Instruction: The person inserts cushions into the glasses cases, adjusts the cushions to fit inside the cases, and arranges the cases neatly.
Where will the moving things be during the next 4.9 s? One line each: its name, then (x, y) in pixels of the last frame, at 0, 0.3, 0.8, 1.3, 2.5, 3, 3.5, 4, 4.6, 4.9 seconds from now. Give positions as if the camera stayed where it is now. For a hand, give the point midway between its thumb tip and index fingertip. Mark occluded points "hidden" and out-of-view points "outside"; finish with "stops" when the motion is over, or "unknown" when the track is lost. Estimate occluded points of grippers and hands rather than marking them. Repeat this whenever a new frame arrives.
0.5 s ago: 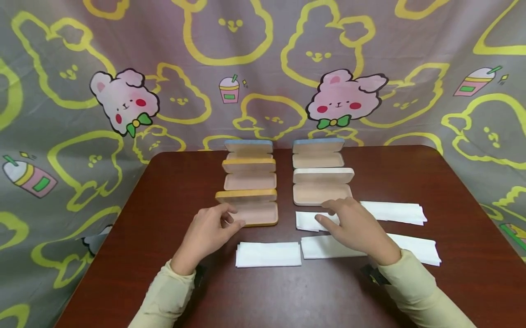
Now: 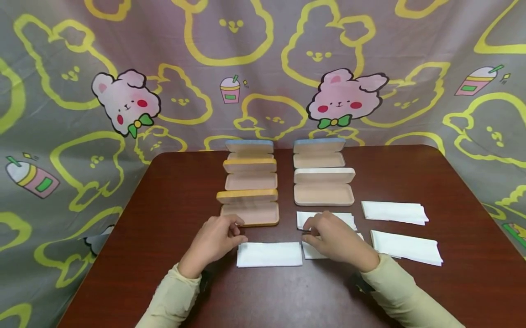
folded white cloth: (270, 254) (270, 254) (269, 255) (270, 255) (270, 253) (268, 247) (260, 236) (250, 224) (248, 216) (249, 213)
left hand: (245, 234) (245, 243) (243, 249) (243, 251) (244, 248) (245, 246) (237, 233) (228, 218) (224, 211) (223, 209)
right hand: (304, 236) (297, 243) (297, 248) (298, 248) (298, 247) (293, 241) (286, 229) (274, 218) (271, 210) (271, 208)

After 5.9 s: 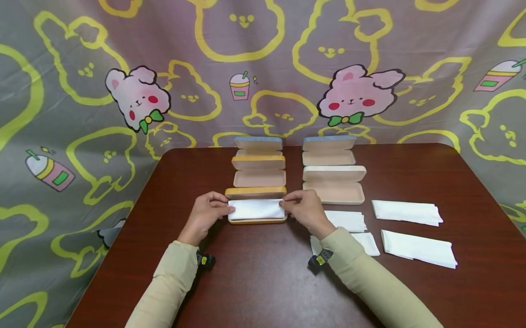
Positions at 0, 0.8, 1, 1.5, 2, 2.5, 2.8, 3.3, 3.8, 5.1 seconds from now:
yellow glasses case: (256, 200) (256, 200) (256, 200) (256, 200) (256, 200) (255, 205) (255, 207) (256, 208) (257, 210) (253, 211)
left hand: (230, 206) (229, 206) (227, 205) (223, 197) (227, 196) (228, 198) (229, 201) (229, 204) (231, 209) (281, 204)
right hand: (280, 203) (281, 203) (283, 203) (292, 195) (286, 194) (283, 197) (284, 199) (283, 203) (284, 208) (324, 210)

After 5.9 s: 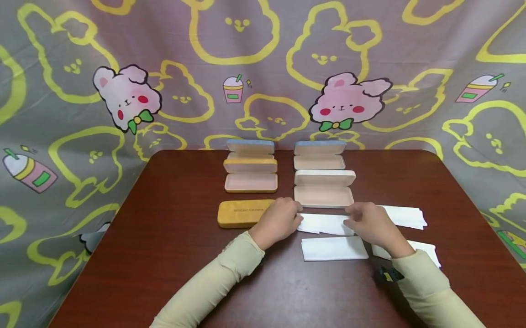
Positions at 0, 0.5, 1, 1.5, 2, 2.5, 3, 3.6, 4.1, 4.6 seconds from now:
folded white cloth: (325, 224) (328, 224) (329, 224) (331, 221) (331, 213) (329, 202) (329, 197) stops
left hand: (298, 217) (299, 217) (300, 217) (307, 216) (307, 209) (307, 198) (306, 191) (304, 190) (300, 193) (291, 179)
right hand: (346, 218) (349, 221) (352, 224) (356, 221) (356, 209) (352, 200) (351, 194) (350, 194) (350, 194) (361, 183)

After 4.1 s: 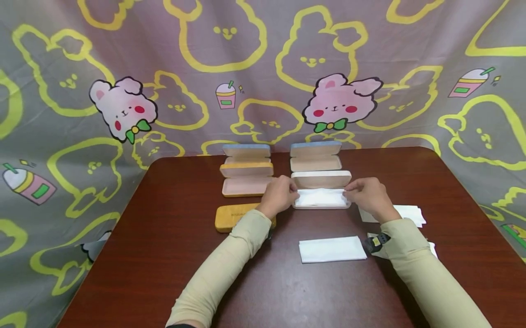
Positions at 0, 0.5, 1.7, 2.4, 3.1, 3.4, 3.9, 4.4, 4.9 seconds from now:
left hand: (296, 194) (286, 181) (297, 186) (295, 199) (301, 208) (310, 228) (307, 247) (306, 249) (307, 242)
right hand: (345, 193) (356, 183) (348, 186) (350, 193) (356, 205) (355, 222) (356, 240) stops

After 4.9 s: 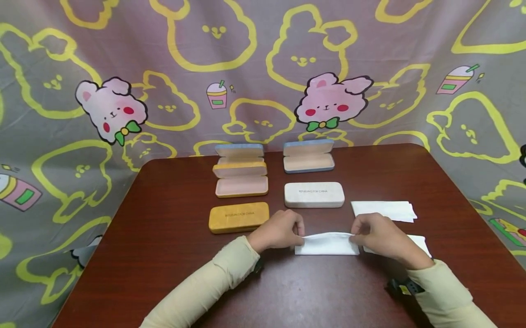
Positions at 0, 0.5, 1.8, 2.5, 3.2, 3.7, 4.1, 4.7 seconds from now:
folded white cloth: (326, 243) (326, 238) (315, 187) (314, 173) (310, 163) stops
left hand: (301, 241) (304, 237) (295, 182) (295, 168) (292, 161) (289, 159) stops
right hand: (352, 240) (351, 232) (340, 186) (336, 170) (331, 159) stops

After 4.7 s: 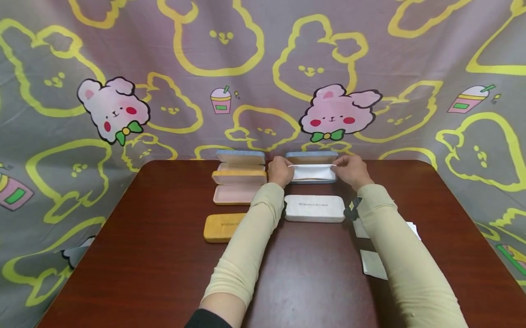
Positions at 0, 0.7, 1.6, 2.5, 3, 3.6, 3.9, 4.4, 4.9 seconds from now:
blue glasses case: (312, 162) (312, 162) (312, 162) (312, 168) (313, 173) stops
left hand: (292, 167) (290, 168) (285, 155) (289, 162) (286, 169) (295, 165) (305, 167) (330, 182) (346, 198)
right hand: (333, 167) (332, 169) (343, 161) (337, 163) (338, 169) (342, 167) (343, 171) (350, 181) (366, 196)

